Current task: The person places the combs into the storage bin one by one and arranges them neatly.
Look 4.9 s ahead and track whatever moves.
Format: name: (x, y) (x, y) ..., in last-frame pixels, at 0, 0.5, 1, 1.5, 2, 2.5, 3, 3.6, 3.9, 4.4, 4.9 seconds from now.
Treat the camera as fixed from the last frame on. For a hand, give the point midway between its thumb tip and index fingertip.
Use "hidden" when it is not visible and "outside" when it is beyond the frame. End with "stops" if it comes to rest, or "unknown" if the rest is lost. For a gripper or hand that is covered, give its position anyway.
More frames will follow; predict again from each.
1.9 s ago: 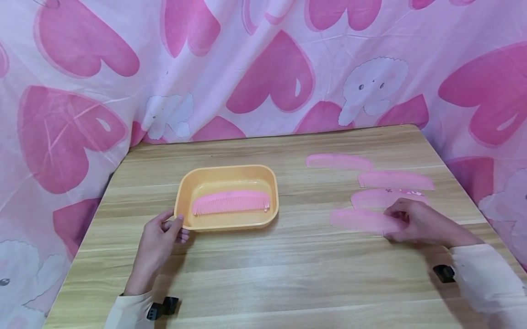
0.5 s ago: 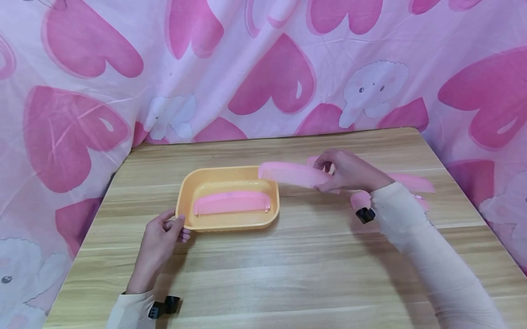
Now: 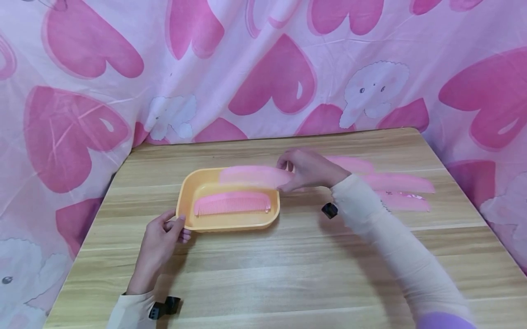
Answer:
pink comb: (258, 176) (232, 190) (232, 197) (232, 203) stops
right hand: (280, 182) (254, 192) (251, 200) (252, 204) (251, 202) (268, 183) (312, 176) (353, 182) (372, 187) (388, 195) (394, 197)

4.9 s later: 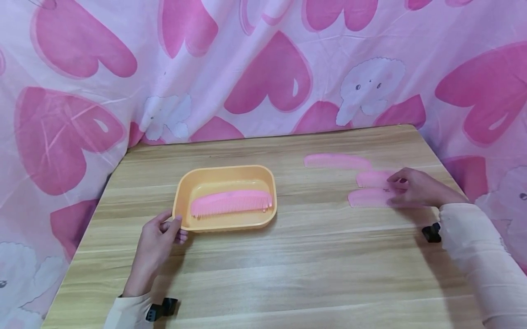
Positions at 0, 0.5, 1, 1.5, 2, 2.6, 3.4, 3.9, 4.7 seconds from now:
pink comb with flower print: (386, 197) (386, 198) (386, 199) (385, 201) (384, 204) (383, 203) (360, 189) (331, 173) (282, 166)
right hand: (391, 193) (392, 199) (398, 203) (399, 207) (401, 209) (402, 211) (381, 196) (351, 179) (304, 169)

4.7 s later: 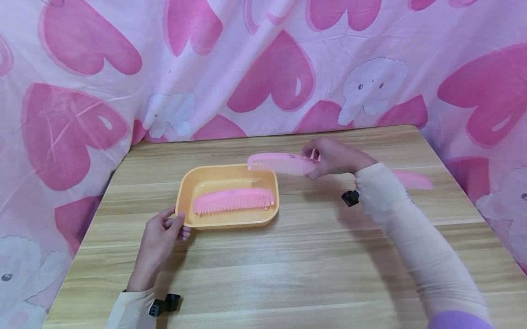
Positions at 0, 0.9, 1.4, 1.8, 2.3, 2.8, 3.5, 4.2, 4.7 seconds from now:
pink comb with flower print: (284, 164) (241, 179) (237, 187) (234, 195) stops
right hand: (306, 168) (264, 181) (256, 188) (253, 193) (251, 198) (250, 198) (279, 173) (344, 169) (381, 176)

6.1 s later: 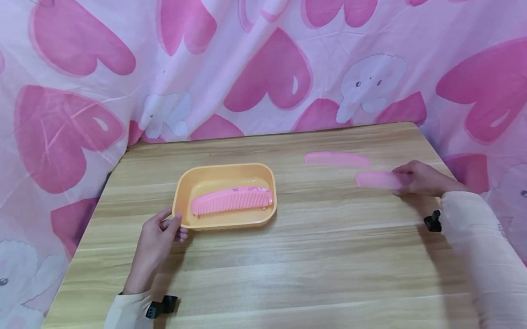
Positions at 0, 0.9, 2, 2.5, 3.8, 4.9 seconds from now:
pink comb: (393, 181) (390, 186) (349, 172) (326, 170) (260, 174) (231, 186)
right hand: (396, 184) (406, 193) (365, 179) (342, 176) (280, 176) (247, 186)

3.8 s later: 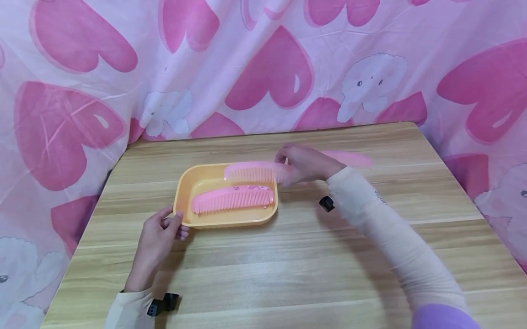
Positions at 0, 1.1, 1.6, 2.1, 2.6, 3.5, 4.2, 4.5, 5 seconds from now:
pink comb: (262, 172) (232, 184) (232, 190) (232, 194) stops
right hand: (281, 174) (248, 184) (248, 189) (247, 193) (249, 188) (305, 162) (340, 161) (344, 160) (346, 160)

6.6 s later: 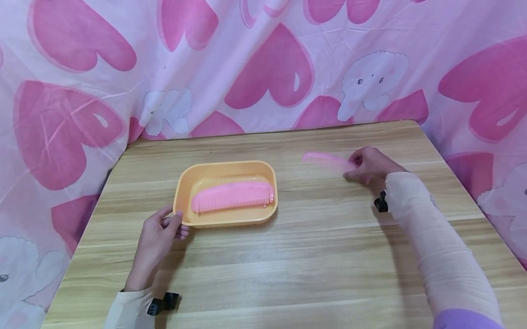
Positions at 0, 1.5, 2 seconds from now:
pink comb: (336, 163) (264, 159) (234, 172)
right hand: (349, 172) (284, 165) (254, 176)

